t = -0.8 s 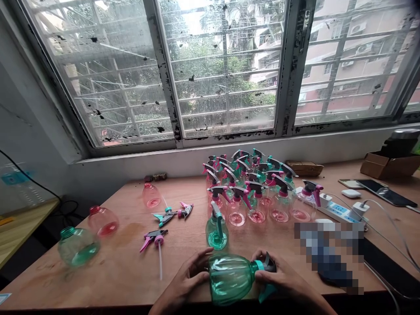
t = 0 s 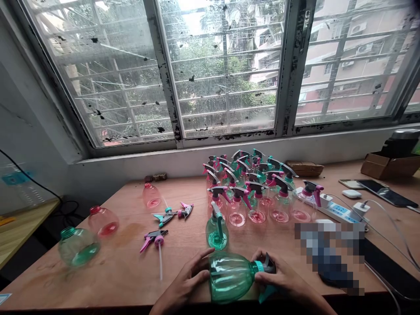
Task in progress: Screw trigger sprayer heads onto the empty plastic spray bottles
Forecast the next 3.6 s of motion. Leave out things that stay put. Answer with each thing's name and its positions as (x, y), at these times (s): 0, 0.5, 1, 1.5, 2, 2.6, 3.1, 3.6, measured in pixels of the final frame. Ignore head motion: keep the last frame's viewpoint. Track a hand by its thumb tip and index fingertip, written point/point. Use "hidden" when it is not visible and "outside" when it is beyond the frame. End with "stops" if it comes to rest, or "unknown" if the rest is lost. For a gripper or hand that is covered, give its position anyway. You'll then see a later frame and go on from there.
left hand: (210, 272)/(217, 249) (210, 273)/(216, 251) (208, 275)/(215, 245) (211, 288)/(219, 252) (211, 276)/(220, 259) (210, 279)/(219, 258) (211, 275)/(219, 256) (211, 274)/(220, 257)

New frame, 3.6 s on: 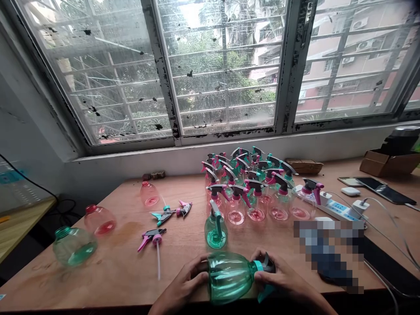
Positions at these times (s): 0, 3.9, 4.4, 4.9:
green plastic bottle: (230, 277) (235, 268) (236, 267) (234, 263)
teal and grey trigger sprayer head: (266, 270) (272, 264) stops
right hand: (255, 275)/(254, 267) (259, 261)/(255, 255) (260, 259)/(256, 252) (260, 264)/(259, 257)

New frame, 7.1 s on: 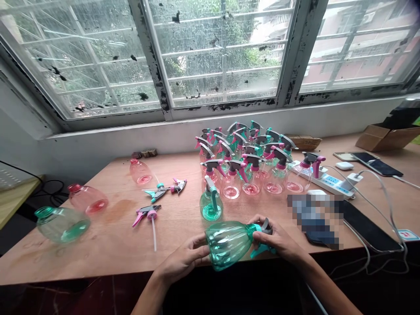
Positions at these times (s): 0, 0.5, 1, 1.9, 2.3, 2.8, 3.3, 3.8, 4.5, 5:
green plastic bottle: (228, 244) (229, 241) (227, 240) (227, 242) (228, 243) (228, 243) (229, 250) (228, 248) (228, 250) (229, 254)
left hand: (212, 247)/(221, 235) (212, 242)/(221, 228) (207, 235)/(212, 220) (206, 236)/(213, 221) (208, 240)/(217, 227) (207, 239)/(216, 225) (211, 248)/(221, 232) (210, 256)/(214, 222) (209, 250)/(220, 228) (210, 251)/(219, 232)
right hand: (252, 235)/(251, 228) (253, 232)/(251, 229) (252, 235)/(250, 231) (252, 236)/(250, 230) (252, 233)/(250, 229) (252, 236)/(250, 231) (252, 236)/(250, 234) (253, 236)/(251, 235) (252, 236)/(253, 244) (252, 238)/(253, 245)

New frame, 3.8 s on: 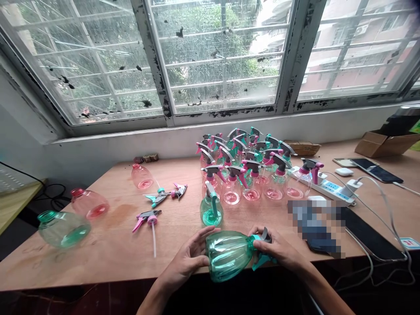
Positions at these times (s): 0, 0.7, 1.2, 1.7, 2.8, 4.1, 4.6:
green plastic bottle: (228, 255) (229, 258) (229, 261) (230, 263) (231, 266) (230, 263) (232, 275)
teal and grey trigger sprayer head: (264, 242) (263, 245) (263, 246) (264, 247) (264, 246) (264, 247) (278, 261)
left hand: (210, 263)/(215, 228) (209, 256)/(220, 234) (211, 258)/(220, 239) (211, 265)/(221, 236) (213, 275)/(225, 243) (210, 262)/(220, 240) (192, 268)/(222, 243)
right hand: (253, 243)/(251, 241) (252, 243)/(253, 252) (253, 245)/(254, 252) (253, 246)/(253, 254) (254, 247)/(254, 254) (253, 247)/(254, 253) (260, 274)/(257, 261)

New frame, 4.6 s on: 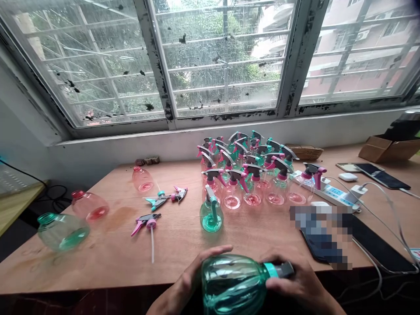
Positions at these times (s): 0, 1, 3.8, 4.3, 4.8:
green plastic bottle: (232, 283) (231, 281) (236, 216) stops
teal and grey trigger sprayer head: (281, 270) (275, 270) (243, 195) stops
pink plastic bottle: (91, 207) (91, 207) (113, 224) (155, 248) (218, 265)
pink and grey trigger sprayer head: (147, 221) (147, 221) (143, 221) (177, 292) hidden
left hand: (190, 276)/(222, 250) (228, 314)/(222, 276) (131, 218)/(100, 212) (164, 257)/(153, 233) (230, 305)/(220, 243)
right hand: (262, 285)/(258, 269) (267, 255)/(257, 261) (147, 236)/(152, 220) outside/(183, 277) unknown

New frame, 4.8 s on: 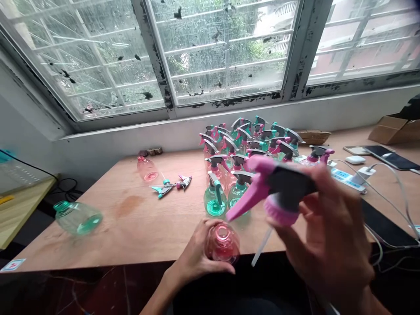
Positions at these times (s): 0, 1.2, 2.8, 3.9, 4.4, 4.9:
pink plastic bottle: (223, 243) (251, 253) (232, 237) (233, 238) (235, 237) (236, 234)
pink and grey trigger sprayer head: hidden (293, 180) (278, 225) (275, 229) stops
left hand: (235, 277)/(225, 224) (265, 265)/(249, 217) (224, 252)/(223, 214) unknown

